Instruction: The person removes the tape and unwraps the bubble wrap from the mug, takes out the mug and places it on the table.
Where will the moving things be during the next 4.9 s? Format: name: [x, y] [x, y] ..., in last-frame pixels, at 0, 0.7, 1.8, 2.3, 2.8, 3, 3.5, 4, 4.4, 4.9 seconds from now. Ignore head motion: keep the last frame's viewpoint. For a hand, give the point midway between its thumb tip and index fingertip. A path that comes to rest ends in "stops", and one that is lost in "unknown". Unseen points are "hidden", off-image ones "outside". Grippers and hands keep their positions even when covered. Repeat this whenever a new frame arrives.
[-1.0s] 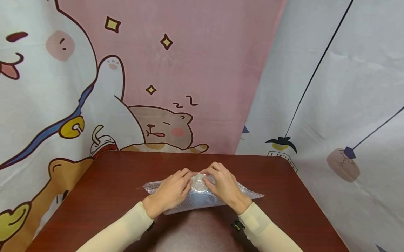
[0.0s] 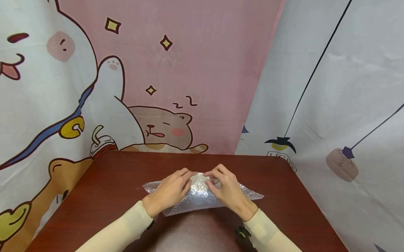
clear bubble wrap sheet: [202, 195] [203, 199] [202, 203] stops
right hand: [209, 180] [210, 190] [211, 209] [212, 217] [219, 235] [219, 238] [218, 234] [218, 234] [217, 228] [217, 216]

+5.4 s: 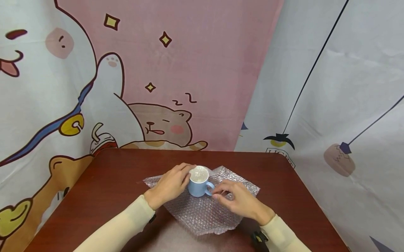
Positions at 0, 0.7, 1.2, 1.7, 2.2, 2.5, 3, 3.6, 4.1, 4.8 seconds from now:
right hand: [217, 197] [217, 186] [216, 184] [215, 184] [214, 185] [213, 185] stops

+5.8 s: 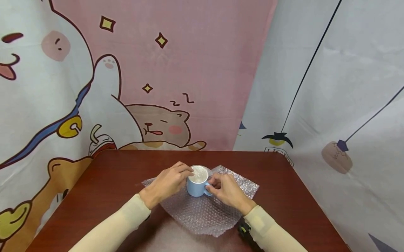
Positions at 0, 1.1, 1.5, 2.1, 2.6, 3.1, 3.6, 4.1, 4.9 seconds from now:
left hand: [194, 177] [195, 171] [194, 168] [191, 165] [196, 164] [195, 158] [193, 155] [189, 155] [190, 156]

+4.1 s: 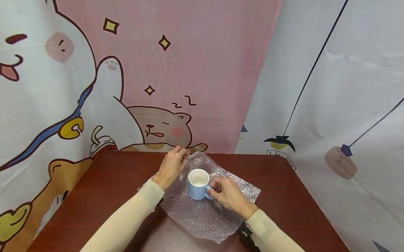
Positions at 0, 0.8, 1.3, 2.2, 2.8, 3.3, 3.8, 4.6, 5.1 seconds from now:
left hand: [191, 157] [191, 158] [192, 165] [191, 174] [189, 182] [189, 188] [189, 189] unknown

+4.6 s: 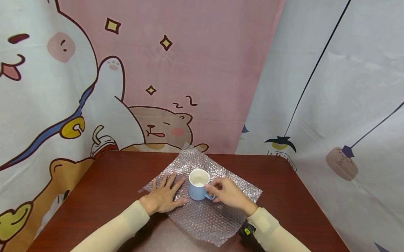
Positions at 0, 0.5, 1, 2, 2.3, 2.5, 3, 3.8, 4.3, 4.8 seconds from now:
light blue mug: [199, 185] [199, 185] [199, 184] [199, 185] [199, 185] [199, 185] [199, 185] [205, 181] [215, 175] [228, 168]
right hand: [211, 190] [212, 191] [212, 190] [199, 182] [199, 182] [199, 183] [193, 186] [201, 183] [213, 177] [225, 168]

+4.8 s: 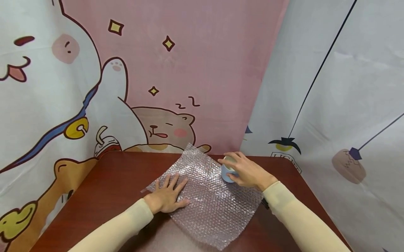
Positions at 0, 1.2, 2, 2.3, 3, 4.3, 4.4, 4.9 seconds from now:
light blue mug: [230, 169] [249, 168] [255, 168] [257, 168] stops
right hand: [228, 169] [247, 165] [253, 163] [255, 163] [256, 163] [255, 167] [255, 169] [252, 176]

